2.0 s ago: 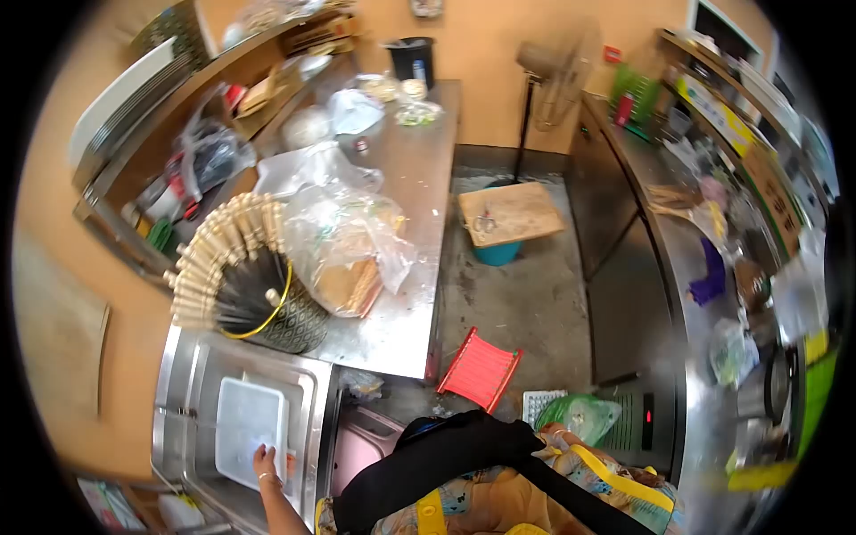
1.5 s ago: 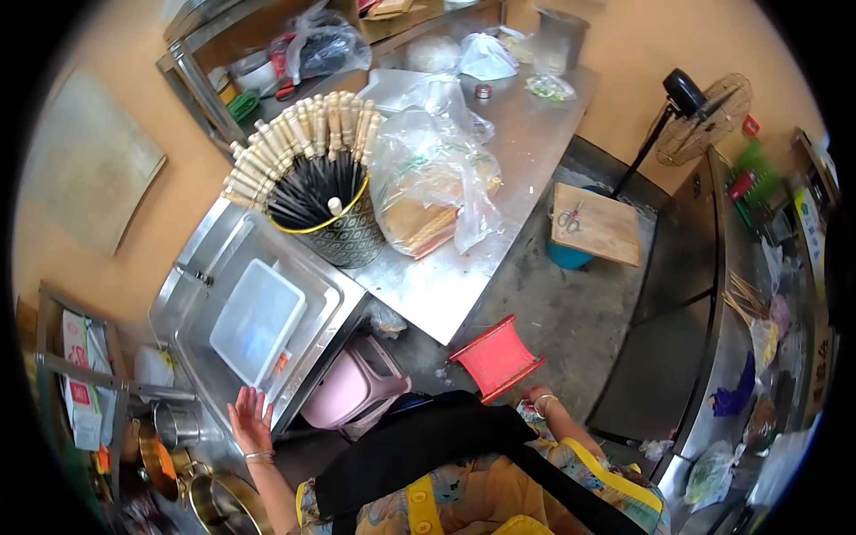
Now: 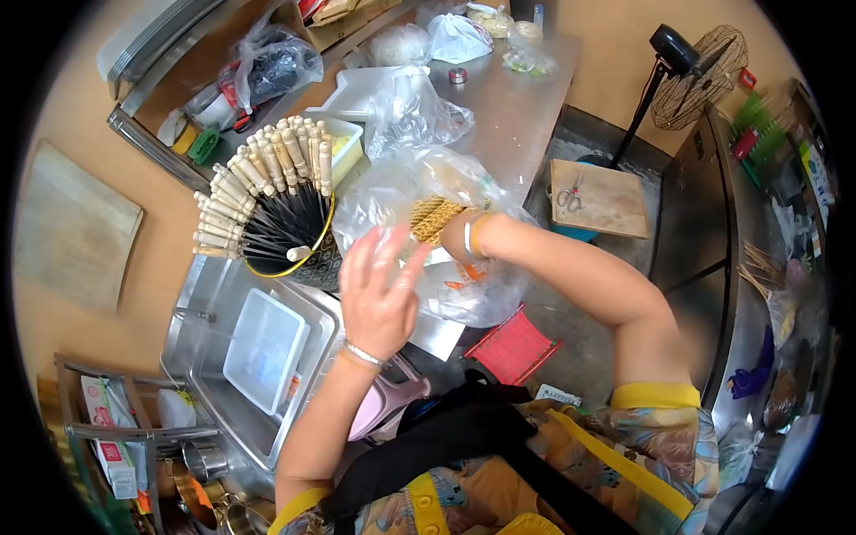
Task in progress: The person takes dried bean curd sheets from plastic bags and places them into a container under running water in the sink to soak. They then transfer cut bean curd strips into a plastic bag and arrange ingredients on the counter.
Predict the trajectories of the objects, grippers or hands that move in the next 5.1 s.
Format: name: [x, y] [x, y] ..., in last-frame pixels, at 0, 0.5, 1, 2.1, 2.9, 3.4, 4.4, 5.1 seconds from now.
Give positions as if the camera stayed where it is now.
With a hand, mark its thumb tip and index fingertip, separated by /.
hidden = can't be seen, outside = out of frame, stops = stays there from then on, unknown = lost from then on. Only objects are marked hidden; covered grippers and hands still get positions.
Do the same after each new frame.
large clear plastic bag: [435, 234] [436, 236] [429, 240] [439, 240] [460, 239] [445, 227] [437, 227] [437, 227]
stack of dried bean curd sheets: [433, 218] [423, 233] [419, 243] [410, 221] [440, 217] [419, 226] [516, 102] [231, 386]
left hand: [397, 280]/[405, 238] [417, 288]/[411, 289] [413, 287]/[412, 286] [390, 276]/[383, 267] [386, 290]/[383, 284] [366, 282]/[351, 267] [355, 287]/[348, 242] [207, 419]/[218, 382]
right hand: [472, 255]/[468, 251] [429, 237]/[419, 231] [419, 244]/[410, 238] [423, 241]/[414, 236] [440, 239]/[432, 233] [441, 231]/[418, 212] [530, 149]/[538, 72] [214, 348]/[215, 345]

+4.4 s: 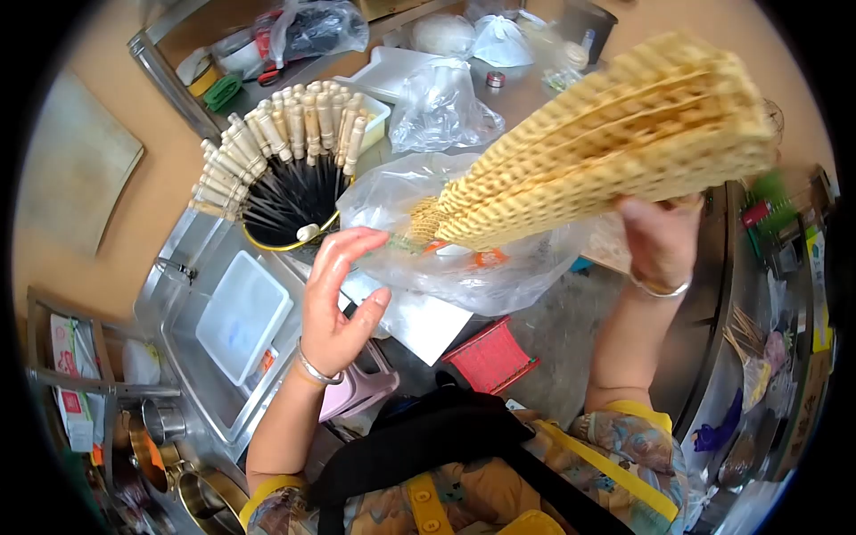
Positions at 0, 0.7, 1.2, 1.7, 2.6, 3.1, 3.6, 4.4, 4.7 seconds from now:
large clear plastic bag: [461, 241] [461, 241] [461, 241] [461, 241] [461, 241] [465, 231] [472, 256] [505, 274] [482, 281]
stack of dried bean curd sheets: [602, 144] [216, 359] [229, 347] [239, 315] stops
stack of dried bean curd sheets: hidden hidden hidden hidden hidden hidden hidden [442, 261] [458, 318]
left hand: [381, 294]/[383, 243] [181, 396]/[196, 355] [206, 366]/[219, 354] [224, 343]/[214, 344] [243, 343]/[232, 332] [341, 306]/[328, 261] [413, 277]/[398, 238] [379, 274]/[381, 273] [358, 278]/[367, 269]
right hand: [615, 203]/[634, 125] [198, 320]/[199, 315] [222, 319]/[227, 321] [245, 297]/[249, 298] [259, 355]/[257, 346] [472, 245]/[472, 242] [438, 223]/[429, 217] [459, 245]/[436, 223] [475, 296]/[423, 268]

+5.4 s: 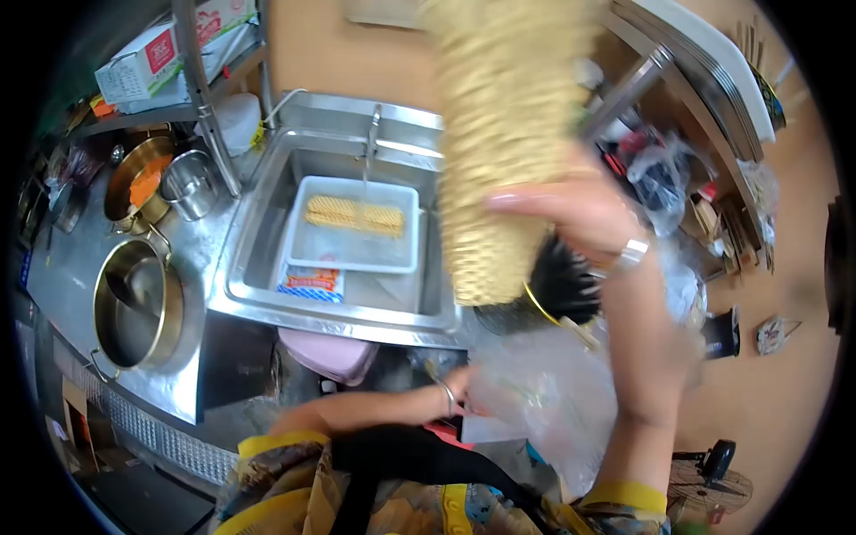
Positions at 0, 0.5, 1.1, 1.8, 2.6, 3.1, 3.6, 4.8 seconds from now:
large clear plastic bag: [548, 401] [555, 383] [542, 397] [528, 434] [503, 453] [367, 437] [334, 451] [239, 371]
stack of dried bean curd sheets: [506, 147] [353, 246] stops
small piece of dried bean curd sheet: hidden hidden hidden hidden hidden hidden [310, 331] [342, 298]
left hand: [490, 366]/[493, 374] [468, 403]/[478, 394] [459, 397]/[468, 387] [492, 432]/[536, 402] [440, 472]/[457, 450] [235, 475]/[254, 457] outside/[283, 524] [163, 444]/[157, 398]
right hand: [493, 212]/[490, 159] [350, 252]/[348, 228] [347, 256]/[354, 245] [508, 512]/[507, 507] outside/[584, 516] outside/[470, 523] [329, 522]/[327, 512] [332, 326]/[316, 307]

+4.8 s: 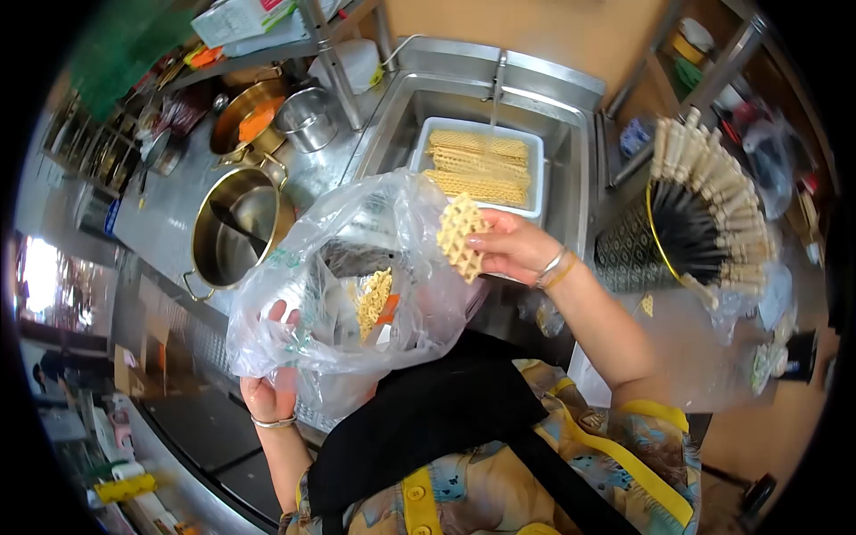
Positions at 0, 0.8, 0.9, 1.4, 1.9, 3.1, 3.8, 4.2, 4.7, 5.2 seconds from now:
large clear plastic bag: [350, 292] [336, 315] [321, 324] [313, 330] [314, 322] [316, 305] [314, 316] [302, 321] [313, 305] [334, 295]
small piece of dried bean curd sheet: [461, 237] [457, 157] stops
left hand: [249, 354]/[254, 308] [221, 387]/[233, 361] [214, 394]/[223, 368] [222, 392]/[222, 369] [226, 361]/[227, 350] [240, 332]/[240, 327] [242, 350]/[241, 342] [236, 372]/[233, 361] [256, 372]/[245, 364] [233, 341]/[238, 314]
right hand: [469, 241]/[451, 224] [381, 278]/[357, 253] [415, 227]/[396, 205] [481, 180]/[483, 156] [461, 184]/[463, 168] [463, 169]/[466, 153] [491, 101]/[481, 96] [463, 172]/[458, 160] [467, 163]/[473, 140] [466, 169]/[475, 152]

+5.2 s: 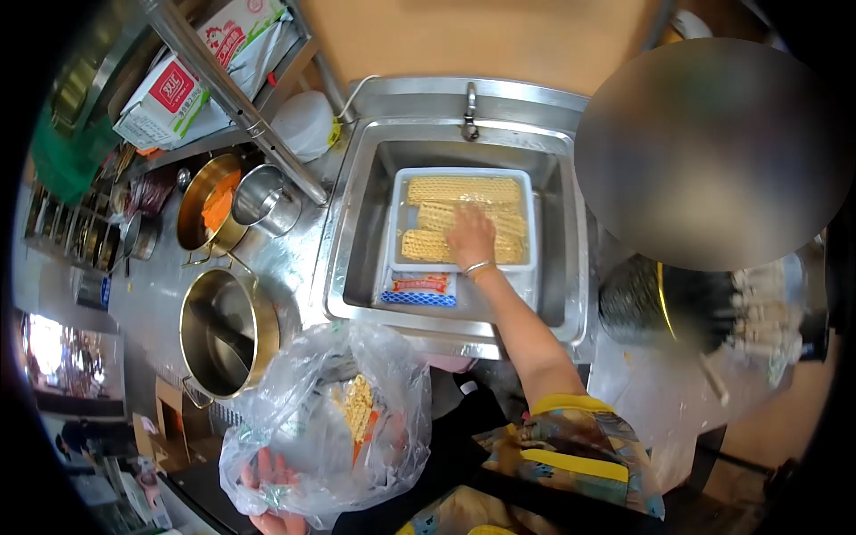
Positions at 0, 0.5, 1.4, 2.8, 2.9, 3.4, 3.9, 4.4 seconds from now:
large clear plastic bag: [329, 421] [362, 480] outside outside hidden outside hidden [763, 439]
left hand: [248, 485]/[244, 454] [242, 484]/[257, 453] outside [663, 526]/[675, 505] [655, 513]/[651, 498] [707, 490]/[707, 494] [717, 458]/[720, 446] [706, 435]/[708, 422]
right hand: [448, 240]/[455, 216] [450, 493]/[472, 459] outside outside unknown

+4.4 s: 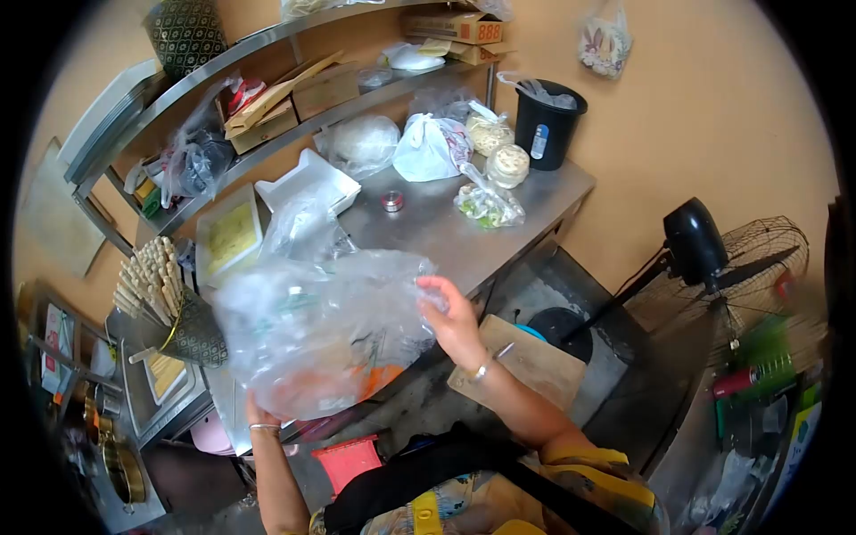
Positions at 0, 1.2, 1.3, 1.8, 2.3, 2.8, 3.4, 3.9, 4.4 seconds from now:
large clear plastic bag: [325, 332] [295, 346] [263, 307] [289, 328] [302, 320] [290, 275] stops
small plastic bag of green vegetables: [488, 203] [488, 203] [488, 203] [488, 203] [476, 203] [427, 236] [395, 262] [399, 263] [403, 257]
left hand: [251, 382]/[265, 371] [214, 401]/[209, 397] [183, 397]/[181, 390] [330, 343]/[328, 339] [334, 303]/[326, 297] [304, 277]/[302, 293] [374, 234]/[370, 231] [324, 246]/[327, 255] [369, 236]/[376, 227]
right hand: [422, 312]/[422, 292] [360, 316]/[343, 275] [353, 313]/[337, 273] [340, 309]/[317, 275] [478, 191]/[484, 174] [434, 214]/[433, 205] [390, 243]/[390, 231] [400, 237]/[405, 231] [407, 245]/[399, 226]

